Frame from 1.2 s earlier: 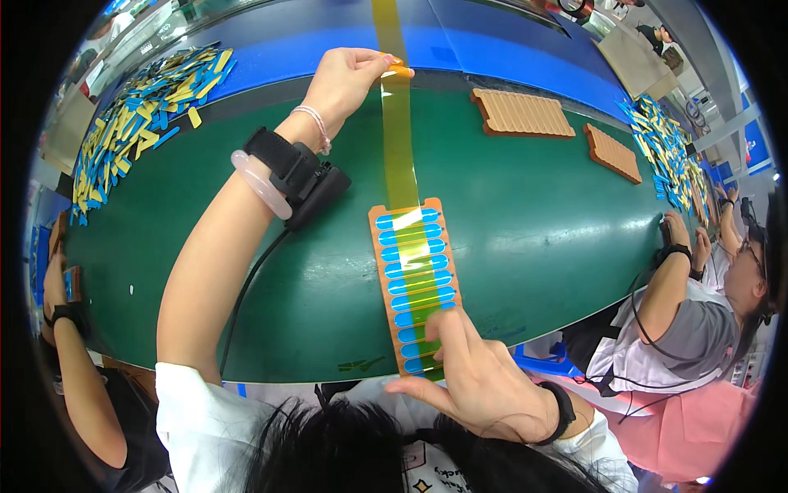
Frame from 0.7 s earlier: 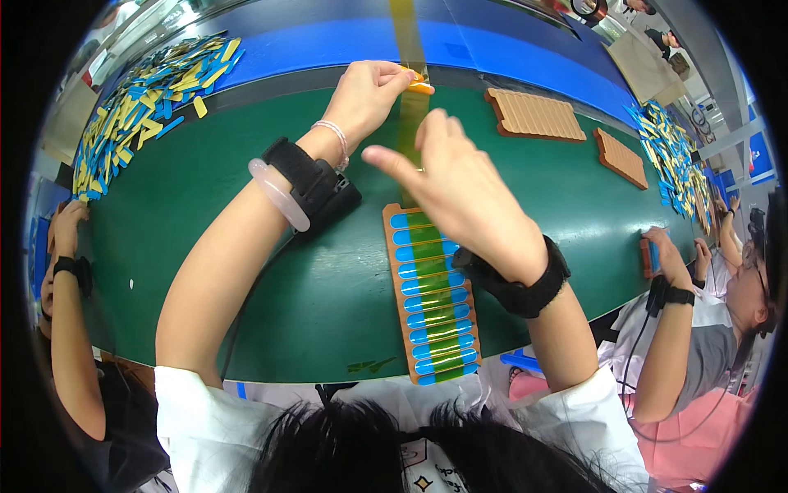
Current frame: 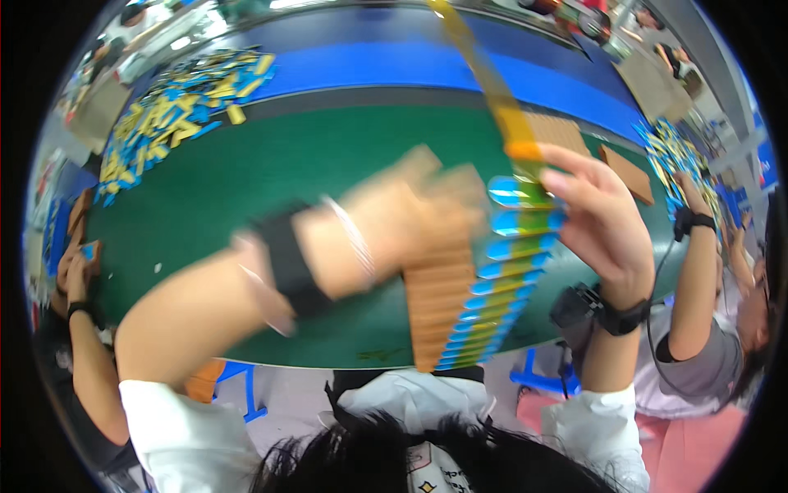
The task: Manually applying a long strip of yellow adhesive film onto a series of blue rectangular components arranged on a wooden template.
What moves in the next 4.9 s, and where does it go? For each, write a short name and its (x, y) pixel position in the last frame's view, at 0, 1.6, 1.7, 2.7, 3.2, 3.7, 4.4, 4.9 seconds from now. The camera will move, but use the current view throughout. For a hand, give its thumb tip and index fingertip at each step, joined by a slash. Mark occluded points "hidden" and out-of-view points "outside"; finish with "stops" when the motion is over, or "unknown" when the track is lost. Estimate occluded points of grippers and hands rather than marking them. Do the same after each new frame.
yellow adhesive film strip with blue components: (527, 210) (411, 240) (404, 238) (425, 265) (456, 286) (436, 282) (437, 275) (442, 282)
grooved wooden template: (440, 290) (168, 180) stops
grooved wooden template: hidden (553, 241) (543, 243) (446, 291) stops
left hand: (427, 220)/(455, 207) (413, 227)/(423, 218) (404, 225)/(416, 220) (410, 260)/(412, 264) (422, 381)/(409, 357) (409, 368)/(388, 323) (415, 383)/(405, 337) (424, 396)/(425, 396)
right hand: (555, 174)/(519, 153) (585, 303)/(611, 240) (575, 310)/(607, 246) (449, 259)/(440, 258) (465, 402)/(471, 390) (451, 393)/(456, 381) (466, 375)/(493, 365) (467, 374)/(495, 366)

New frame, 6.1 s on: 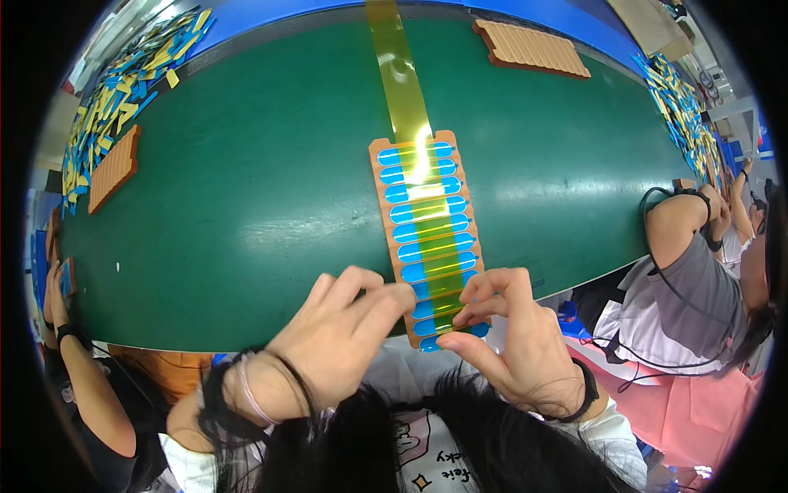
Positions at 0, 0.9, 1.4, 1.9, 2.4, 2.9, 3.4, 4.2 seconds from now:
yellow adhesive film strip with blue components: (427, 210) (421, 177) (419, 172) (419, 172) (419, 172) (422, 157) (412, 163) (230, 205)
grooved wooden template: (428, 237) (428, 237) (428, 237) (428, 237) (428, 237) (428, 237) (428, 237) (350, 183)
left hand: (380, 331)/(396, 308) outside (403, 163)/(377, 48) (392, 206)/(366, 100) (403, 196)/(366, 66) (413, 0)/(424, 17) (406, 36)/(353, 30) (192, 162)/(233, 105)
right hand: (435, 345)/(484, 290) (392, 298)/(454, 243) (381, 217)/(442, 182) (405, 204)/(454, 178) (406, 205)/(454, 180) (403, 205)/(455, 179) (422, 39)/(464, 41) (339, 240)/(295, 107)

